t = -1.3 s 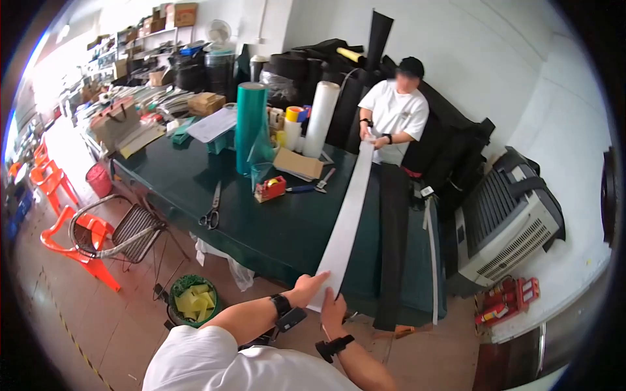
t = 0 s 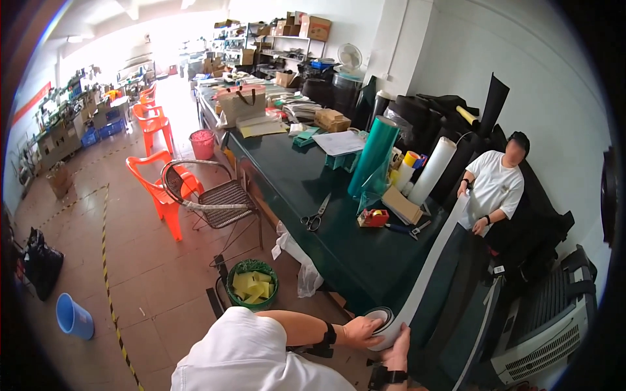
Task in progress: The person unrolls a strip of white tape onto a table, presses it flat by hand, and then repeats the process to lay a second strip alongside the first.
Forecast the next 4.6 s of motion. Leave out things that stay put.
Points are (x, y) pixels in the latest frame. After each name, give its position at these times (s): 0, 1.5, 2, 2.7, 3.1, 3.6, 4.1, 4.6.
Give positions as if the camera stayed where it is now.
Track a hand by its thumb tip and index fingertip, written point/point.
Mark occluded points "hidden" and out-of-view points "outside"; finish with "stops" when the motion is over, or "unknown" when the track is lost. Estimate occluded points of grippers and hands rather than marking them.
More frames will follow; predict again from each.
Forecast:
left hand: (382, 338)/(379, 327) (381, 326)/(371, 322) (383, 316)/(381, 325) (375, 348)/(370, 333) (391, 322)/(375, 327) (382, 342)/(375, 328) (380, 340)/(372, 321) (390, 321)/(376, 329)
right hand: (406, 324)/(388, 323) (392, 329)/(387, 333) (373, 334)/(379, 338) (400, 327)/(382, 327) (392, 329)/(385, 337) (392, 329)/(380, 336) (401, 330)/(384, 329) (384, 334)/(382, 338)

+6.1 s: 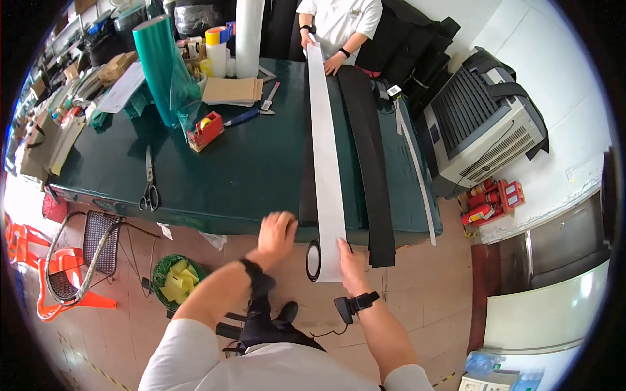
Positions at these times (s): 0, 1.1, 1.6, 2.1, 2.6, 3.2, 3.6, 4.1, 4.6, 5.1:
roll of white tape: (326, 261) (306, 265) (306, 266) (306, 267) (306, 266) (303, 268) (301, 273) (299, 276) (302, 269) (299, 254)
left hand: (295, 224)/(293, 219) (295, 212)/(300, 192) (294, 212)/(299, 192) (294, 212)/(299, 191) (294, 212)/(297, 192) (324, 223)/(326, 201) (320, 182)/(321, 165) (321, 153)/(320, 135) (306, 254)/(304, 230) (301, 222)/(305, 241)
right hand: (341, 240)/(335, 251) (317, 247)/(319, 266) (315, 248)/(316, 267) (313, 249)/(315, 267) (312, 249)/(315, 270) (311, 252)/(313, 272) (307, 259)/(310, 275) (303, 264)/(309, 275) (308, 253)/(309, 269) (311, 240)/(307, 247)

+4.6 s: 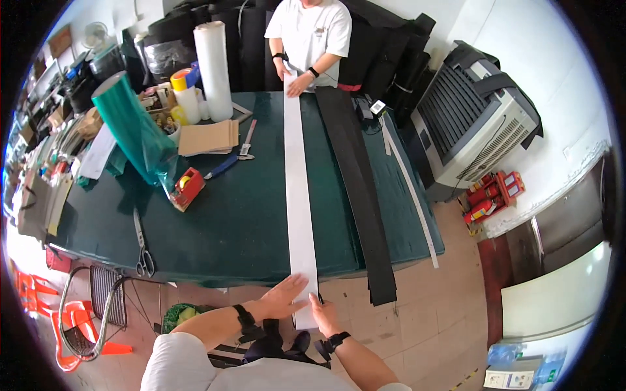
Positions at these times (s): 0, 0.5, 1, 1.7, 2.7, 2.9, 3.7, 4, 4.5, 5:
roll of white tape: (306, 311) (299, 304) (307, 307) (299, 322) (304, 311) (299, 318) (301, 317) (304, 315) (299, 312) (306, 310)
left hand: (306, 302)/(302, 278) (295, 276)/(304, 292) (307, 302)/(290, 297) (289, 314)/(281, 309) (305, 317)/(290, 310) (292, 301)/(300, 303) (289, 296)/(297, 303) (302, 312)/(286, 311) (310, 306)/(294, 306) (299, 299)/(290, 304)
right hand: (310, 296)/(314, 310) (309, 291)/(306, 295) (319, 280)/(301, 289) (307, 315)/(301, 309) (309, 294)/(305, 296) (300, 325)/(308, 314) (304, 323)/(311, 310) (313, 299)/(306, 293) (313, 293)/(307, 300) (307, 299)/(316, 302)

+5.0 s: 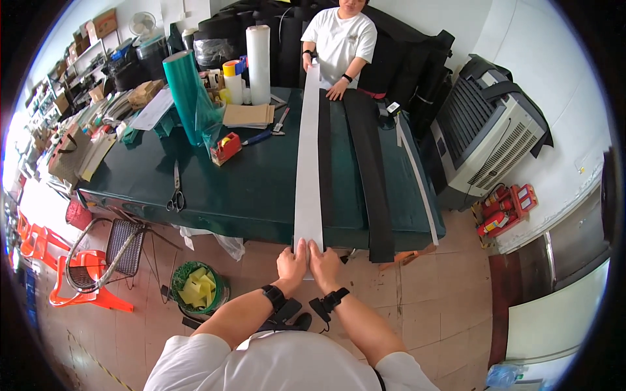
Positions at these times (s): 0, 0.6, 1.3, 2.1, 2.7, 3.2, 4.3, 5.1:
roll of white tape: (308, 256) (311, 253) (309, 257) (318, 255) (316, 259) (320, 279) (310, 272) (312, 272)
left hand: (304, 241)/(295, 253) (312, 246)/(295, 251) (310, 246)/(297, 252) (317, 242)/(301, 251) (314, 266)/(304, 261) (305, 213)/(308, 202) (303, 219)/(306, 203) unknown
right hand: (311, 241)/(319, 252) (321, 239)/(316, 242) (315, 251)/(314, 250) (323, 248)/(320, 250) (331, 241)/(326, 251) (332, 258)/(329, 274) (320, 253)/(322, 272) (320, 254)/(322, 272)

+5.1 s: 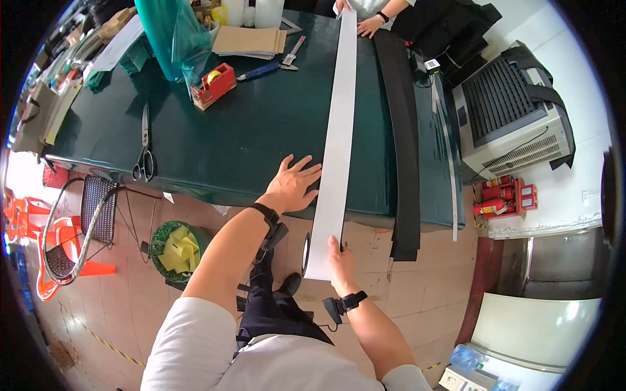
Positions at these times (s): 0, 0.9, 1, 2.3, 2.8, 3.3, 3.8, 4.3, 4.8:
roll of white tape: (320, 257) (320, 256) (320, 256) (313, 264) (317, 255) (302, 248) (307, 258) (312, 255) (315, 264)
right hand: (332, 237)/(332, 258) (330, 236)/(331, 257) (330, 236)/(330, 257) (323, 245)/(324, 261) (326, 240)/(322, 250) (312, 249)/(312, 241) (320, 241)/(317, 240) (330, 244)/(319, 236) (318, 271)/(327, 257)

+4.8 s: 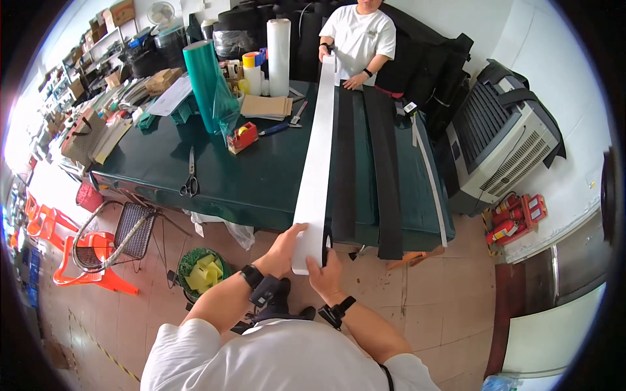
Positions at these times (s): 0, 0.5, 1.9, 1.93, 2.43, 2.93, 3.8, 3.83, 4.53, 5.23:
roll of white tape: (310, 251) (309, 248) (311, 251) (311, 251) (318, 249) (319, 253) (318, 253) (318, 253) (326, 253) (318, 251)
left hand: (304, 225)/(310, 239) (316, 262)/(303, 250) (313, 232)/(303, 245) (316, 235)/(300, 245) (317, 227)/(310, 241) (322, 243)/(311, 242) (316, 231)/(311, 243) (316, 233)/(310, 243) (314, 203)/(317, 195) (312, 207)/(318, 195)
right hand: (311, 254)/(321, 250) (327, 232)/(320, 237) (316, 243)/(320, 246) (319, 239)/(320, 245) (320, 244)/(325, 246) (326, 241)/(324, 251) (322, 247)/(324, 251) (324, 245)/(324, 249) (338, 236)/(335, 252) (327, 234)/(326, 250)

